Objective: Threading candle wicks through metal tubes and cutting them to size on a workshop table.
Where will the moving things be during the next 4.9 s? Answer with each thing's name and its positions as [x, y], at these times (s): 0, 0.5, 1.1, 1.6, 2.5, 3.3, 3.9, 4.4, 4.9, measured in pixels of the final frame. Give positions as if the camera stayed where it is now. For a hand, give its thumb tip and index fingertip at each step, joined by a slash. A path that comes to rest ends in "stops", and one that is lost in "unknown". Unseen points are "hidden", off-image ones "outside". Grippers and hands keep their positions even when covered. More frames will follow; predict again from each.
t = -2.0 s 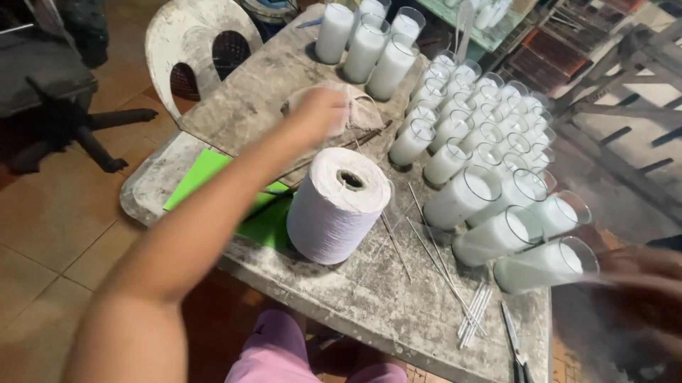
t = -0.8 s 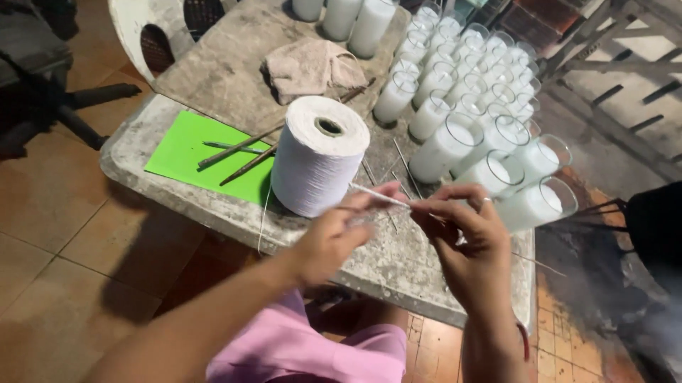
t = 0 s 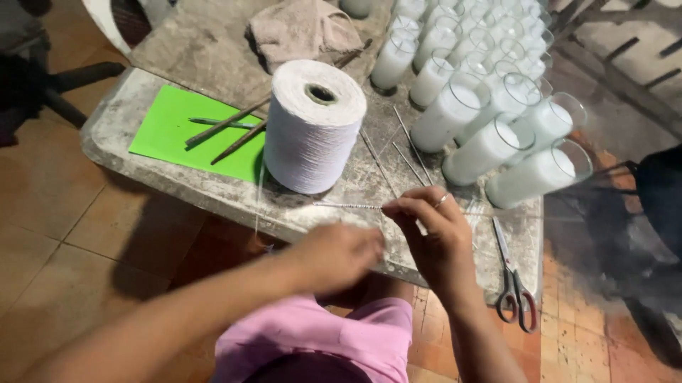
thin stick wrapped with white thread: [410, 210] [373, 224] [347, 267] [347, 181] [363, 191] [372, 171] [369, 180] [363, 181] [378, 181]
white wick thread strand: [257, 226] [225, 218] [218, 224] [260, 228] [276, 204] [279, 205] [284, 199] [287, 198] [280, 204]
left hand: [378, 250]/[378, 252] [336, 242]/[356, 235] [342, 275]/[349, 268] [362, 204]/[360, 199] [362, 215]/[363, 209] [366, 222]/[366, 218] [381, 230]/[380, 229] [380, 237]/[389, 226] [379, 227]/[379, 228]
right hand: [390, 207]/[389, 208] [366, 232]/[356, 230] [359, 264]/[349, 261] [352, 224]/[370, 200] [352, 231]/[365, 226] [362, 236]/[361, 242] [376, 243]/[359, 261] [379, 251]/[367, 272] [367, 243]/[361, 252]

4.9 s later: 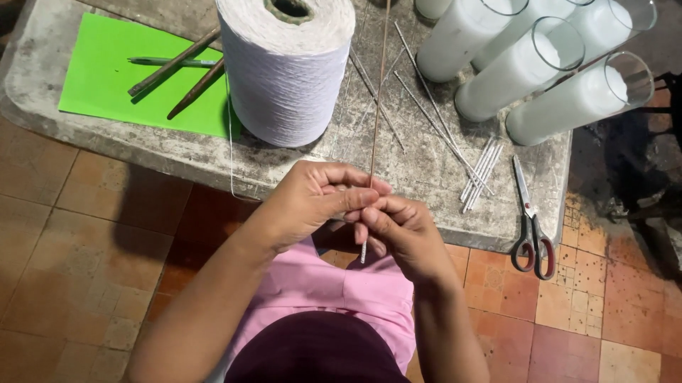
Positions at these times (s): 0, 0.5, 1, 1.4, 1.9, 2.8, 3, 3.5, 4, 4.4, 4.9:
thin stick wrapped with white thread: [375, 133] [358, 135] [357, 137] [369, 153] [356, 144] [369, 141] [377, 140] [383, 140] [378, 145] [387, 143] [394, 142]
white wick thread strand: [232, 191] [234, 192] [234, 192] [236, 191] [236, 192] [251, 192] [253, 192] [255, 197] [254, 195] [255, 193] [259, 195]
left hand: [379, 197]/[379, 196] [370, 191]/[364, 193] [374, 202]/[366, 199] [388, 207]/[377, 208] [381, 204]/[370, 193] [385, 196]/[387, 195] [389, 199]/[396, 196] [379, 189]/[384, 185] [383, 200]/[384, 193] [403, 201]/[398, 201] [423, 202]/[412, 196]
right hand: [365, 212]/[359, 223] [354, 215]/[360, 212] [377, 216]/[358, 234] [378, 224]/[365, 249] [380, 225]/[367, 249] [385, 212]/[373, 222] [385, 210]/[368, 221] [383, 211]/[376, 215] [372, 211]/[380, 204] [400, 210]/[383, 221] [414, 216]/[398, 241]

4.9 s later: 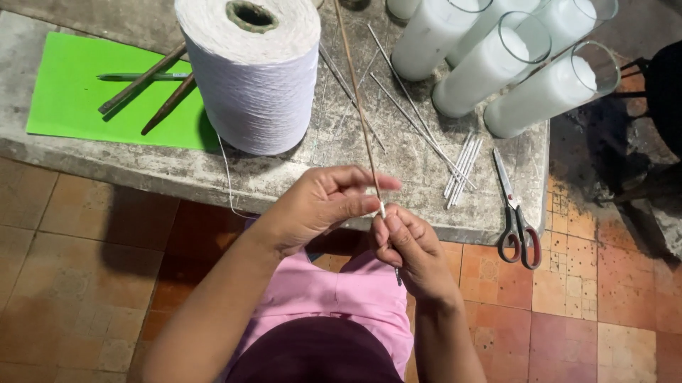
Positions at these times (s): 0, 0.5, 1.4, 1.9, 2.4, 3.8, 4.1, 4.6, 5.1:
thin stick wrapped with white thread: [368, 144] [363, 144] [353, 160] [358, 158] [355, 159] [355, 163] [356, 162] [363, 169] [358, 165]
left hand: [396, 203]/[387, 197] [379, 205]/[388, 185] [373, 205]/[379, 186] [372, 190]/[373, 187] [369, 185]/[369, 181] [367, 190]/[365, 188] [364, 188]/[362, 186] [368, 185]/[369, 182] [372, 196]/[372, 195]
right hand: [392, 216]/[378, 242] [388, 209]/[373, 233] [384, 215]/[372, 241] [378, 204]/[372, 210] [372, 198]/[369, 204] [370, 200]/[367, 206] [365, 210]/[370, 201] [363, 207]/[374, 201] [372, 203]/[363, 207]

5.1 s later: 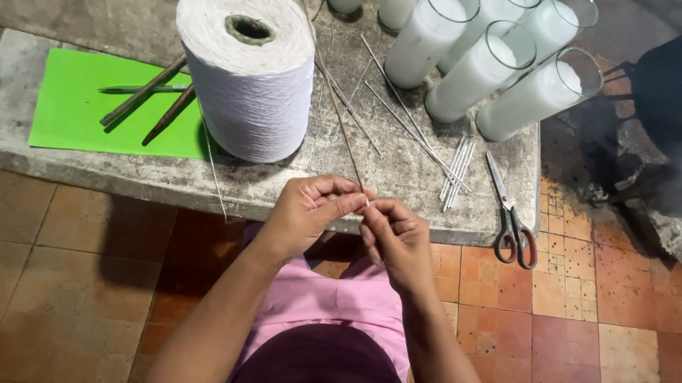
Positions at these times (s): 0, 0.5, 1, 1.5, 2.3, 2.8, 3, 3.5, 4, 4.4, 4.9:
thin stick wrapped with white thread: [355, 170] [341, 165] [341, 168] [342, 171] [340, 170] [342, 170] [341, 171] [341, 171] [342, 174] [352, 169] [349, 171]
left hand: [369, 200]/[369, 200] [371, 209]/[370, 202] [364, 205]/[366, 205] [364, 204]/[357, 205] [361, 200]/[364, 198] [361, 195]/[362, 194] [360, 193]/[362, 194] [362, 189]/[362, 189] [356, 187]/[354, 186] [363, 197]/[362, 199] [366, 208]/[368, 202]
right hand: [370, 208]/[361, 212] [374, 219]/[363, 241] [373, 224]/[364, 248] [372, 226]/[356, 246] [363, 217]/[360, 241] [362, 212]/[360, 216] [362, 211]/[356, 216] [360, 208]/[355, 210] [367, 213]/[353, 229] [371, 210]/[356, 227] [369, 216]/[355, 229]

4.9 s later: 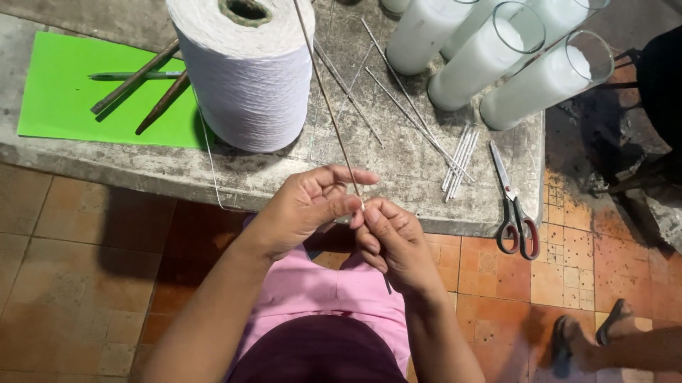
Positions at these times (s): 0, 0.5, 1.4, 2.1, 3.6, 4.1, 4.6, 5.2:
thin stick wrapped with white thread: [347, 160] [343, 158] [353, 161] [359, 158] [420, 188] [433, 190] [431, 153] [428, 149]
white wick thread strand: [220, 203] [218, 204] [224, 205] [226, 208] [238, 232] [259, 227] stops
left hand: [366, 198]/[368, 191] [364, 204]/[365, 189] [384, 208]/[381, 193] [378, 193]/[374, 182] [423, 183]/[425, 182] [443, 175]/[422, 178] [446, 173]/[433, 149] [446, 176]/[447, 137]
right hand: [369, 206]/[354, 219] [369, 209]/[356, 231] [384, 215]/[377, 244] [386, 205]/[378, 234] [426, 199]/[413, 222] [433, 192]/[416, 204] [443, 174]/[424, 197] [448, 181]/[432, 206]

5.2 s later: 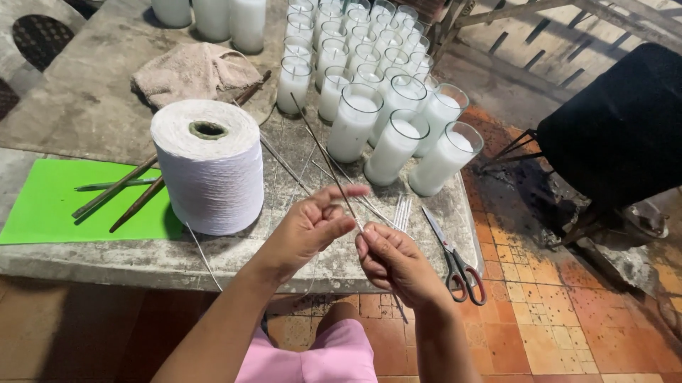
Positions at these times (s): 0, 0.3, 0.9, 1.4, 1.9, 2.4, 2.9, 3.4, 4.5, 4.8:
thin stick wrapped with white thread: [350, 207] [351, 213] [345, 222] [342, 221] [344, 219] [346, 222] [355, 230] [339, 223] stops
white wick thread strand: [216, 282] [222, 286] [222, 291] [217, 291] [219, 293] [221, 296] [222, 301] [222, 298] stops
left hand: [359, 222]/[361, 196] [363, 220]/[360, 215] [351, 226]/[345, 215] [343, 228]/[339, 214] [354, 222]/[356, 217] [337, 217]/[335, 228] [346, 229]/[343, 236] [326, 229]/[335, 228] [346, 231]/[344, 225] [350, 232]/[351, 232]
right hand: [369, 230]/[362, 252] [366, 232]/[358, 255] [351, 235]/[342, 242] [355, 236]/[344, 254] [360, 235]/[351, 257] [354, 234]/[352, 223] [357, 230]/[354, 228] [354, 243]/[344, 222] [348, 244]/[342, 249] [352, 241]/[341, 251]

